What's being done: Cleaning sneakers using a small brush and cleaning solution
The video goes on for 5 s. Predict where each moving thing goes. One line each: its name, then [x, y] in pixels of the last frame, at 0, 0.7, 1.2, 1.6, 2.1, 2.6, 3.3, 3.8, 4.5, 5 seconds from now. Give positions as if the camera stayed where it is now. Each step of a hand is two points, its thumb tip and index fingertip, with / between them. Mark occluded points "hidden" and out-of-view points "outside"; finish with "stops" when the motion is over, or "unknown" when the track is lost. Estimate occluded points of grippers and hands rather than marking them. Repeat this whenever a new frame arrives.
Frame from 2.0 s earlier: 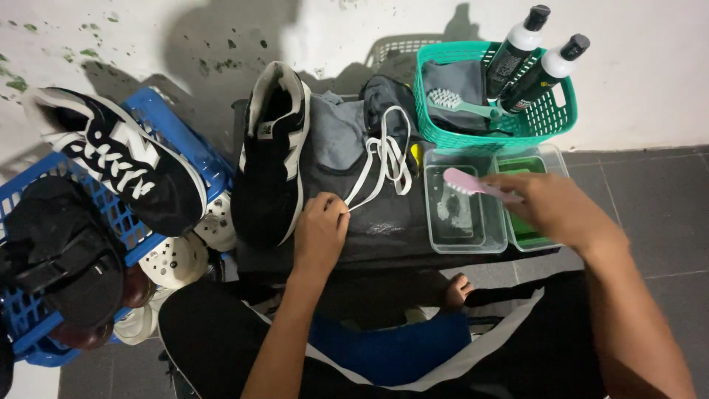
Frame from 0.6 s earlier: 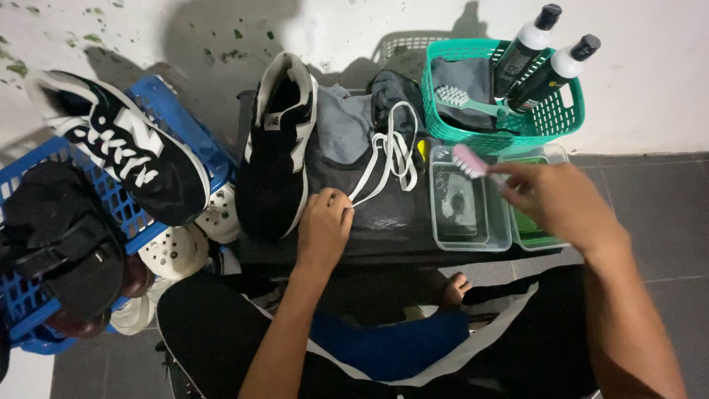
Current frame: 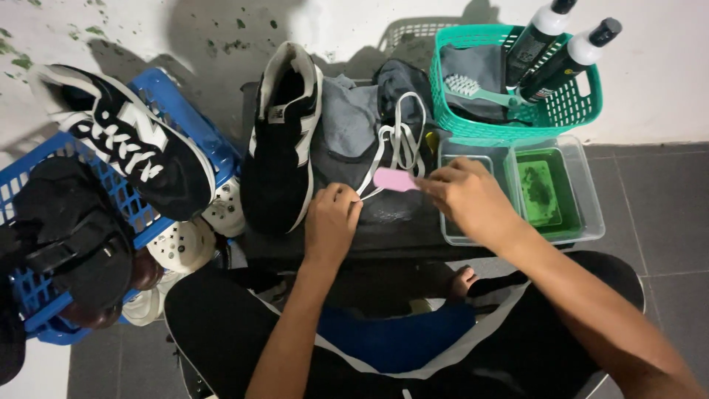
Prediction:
pink cleaning brush: [405, 182] [397, 185] [405, 172] [401, 180] [399, 188] [390, 193] [403, 182] [404, 179] [391, 180] [402, 166]
right hand: [431, 200]/[421, 188] [426, 191]/[418, 191] [431, 183]/[422, 183] [422, 193]/[413, 184] [425, 190]/[412, 184] [419, 192]/[400, 196] [430, 181]/[415, 180] [437, 182]/[419, 183] [419, 188]/[410, 191] [428, 176]/[417, 175]

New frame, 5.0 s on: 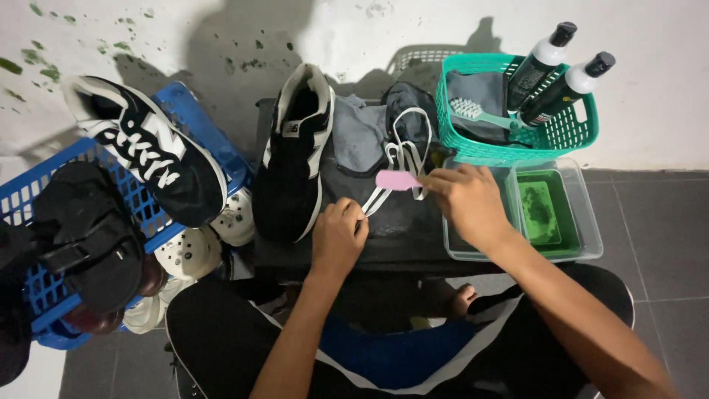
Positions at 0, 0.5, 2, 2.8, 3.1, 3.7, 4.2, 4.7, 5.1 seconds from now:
pink cleaning brush: [408, 181] [415, 170] [411, 185] [397, 195] [401, 193] [402, 195] [407, 188] [397, 205] [395, 207]
right hand: [433, 191]/[423, 190] [440, 176]/[426, 178] [433, 192]/[425, 190] [419, 197]/[412, 198] [421, 199]/[413, 196] [422, 197]/[413, 198] [431, 190]/[429, 195] [417, 203]/[412, 207] [416, 207]/[412, 207]

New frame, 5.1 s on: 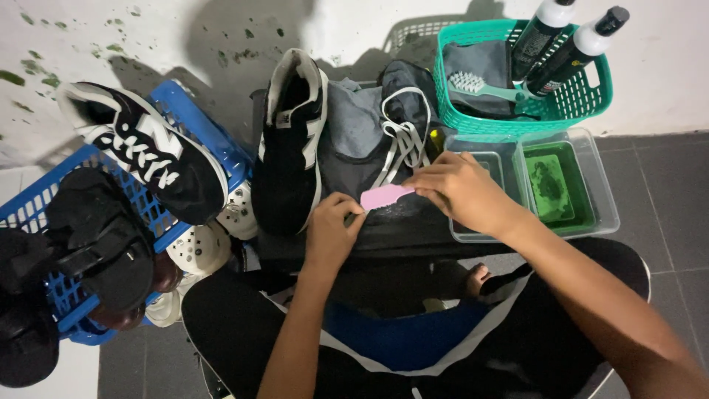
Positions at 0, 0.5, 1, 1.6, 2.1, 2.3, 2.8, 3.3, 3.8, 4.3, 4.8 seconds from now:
pink cleaning brush: [393, 193] [410, 166] [396, 188] [402, 184] [410, 173] [408, 175] [410, 175] [410, 175] [409, 175] [408, 176] [411, 167]
left hand: [365, 215]/[361, 216] [363, 216]/[360, 215] [362, 214]/[359, 215] [364, 214]/[360, 215] [363, 202]/[362, 207] [369, 188]/[373, 184] [351, 170]/[377, 169] [343, 186]/[351, 152] [380, 206]/[373, 181] [371, 207]/[368, 197] [369, 200]/[368, 196]
right hand: [416, 191]/[412, 192] [435, 170]/[435, 176] [419, 185]/[419, 191] [423, 182]/[419, 189] [433, 179]/[425, 176] [433, 180]/[426, 176] [432, 181]/[423, 176] [435, 183]/[423, 172] [433, 182]/[423, 176] [430, 176]/[421, 172] [431, 168]/[426, 166]

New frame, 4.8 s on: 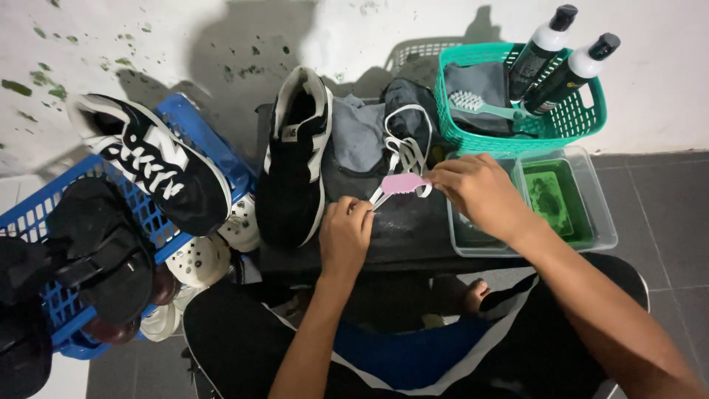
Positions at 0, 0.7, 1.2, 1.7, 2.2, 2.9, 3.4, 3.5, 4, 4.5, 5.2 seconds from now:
pink cleaning brush: [414, 182] [413, 185] [409, 191] [411, 190] [412, 192] [486, 173] [476, 185] [475, 189] [466, 196] [469, 194] [449, 181]
left hand: [371, 214]/[371, 210] [370, 213]/[369, 211] [364, 212]/[364, 215] [363, 212]/[362, 215] [364, 213]/[362, 219] [366, 205]/[359, 216] [366, 212]/[360, 218] [367, 215]/[361, 217] [368, 216]/[362, 215] [367, 216]/[361, 214] [364, 220]/[360, 220]
right hand: [434, 183]/[429, 181] [437, 191]/[431, 188] [435, 193]/[432, 198] [434, 199]/[431, 192] [435, 204]/[429, 194] [518, 189]/[504, 169] [498, 207]/[490, 193] [499, 213]/[493, 191] [477, 226]/[473, 199] [476, 224]/[478, 200] [470, 200]/[463, 183]

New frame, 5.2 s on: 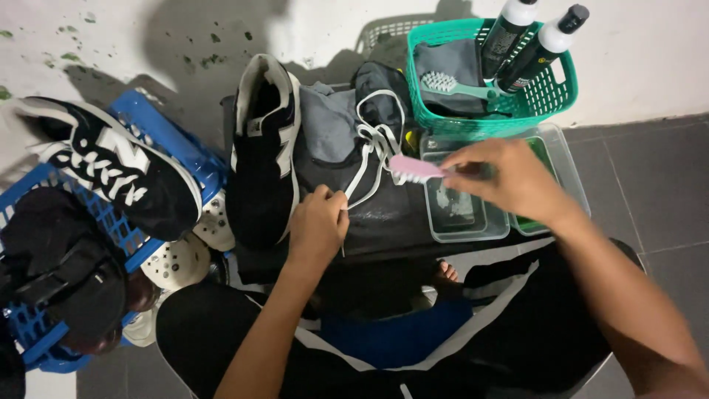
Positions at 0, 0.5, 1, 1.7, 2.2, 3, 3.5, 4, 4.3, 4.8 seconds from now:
pink cleaning brush: [424, 170] [381, 190] [392, 172] [379, 178] [379, 178] [385, 181] [381, 174] [377, 177] [372, 184] [377, 175]
left hand: [343, 213]/[339, 213] [348, 223]/[342, 221] [347, 220]/[338, 221] [344, 220]/[338, 219] [337, 200]/[340, 205] [338, 202]/[338, 204] [334, 204]/[337, 210] [339, 209]/[343, 190] [340, 208]/[349, 204] [343, 205]/[351, 207]
right hand: [446, 188]/[438, 171] [406, 189]/[399, 189] [412, 173]/[406, 176] [398, 180]/[399, 180] [402, 183]/[396, 183] [408, 181]/[403, 183] [406, 183]/[397, 183] [403, 181]/[395, 179] [397, 191]/[388, 185] [401, 178]/[394, 176]

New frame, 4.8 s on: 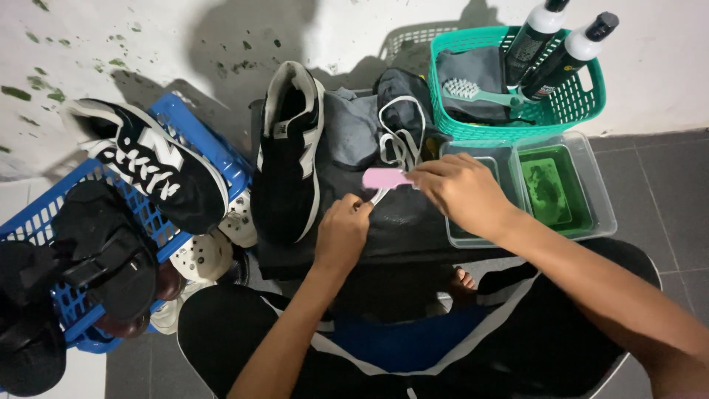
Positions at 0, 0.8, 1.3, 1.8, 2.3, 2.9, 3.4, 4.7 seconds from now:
pink cleaning brush: [395, 178] [406, 174] [401, 177] [397, 190] [407, 184] [408, 187] stops
right hand: [419, 182]/[412, 180] [428, 175]/[424, 177] [428, 182]/[424, 185] [418, 190]/[416, 194] [424, 190]/[426, 191] [430, 197]/[428, 192] [435, 204]/[432, 194] [429, 195]/[431, 196]

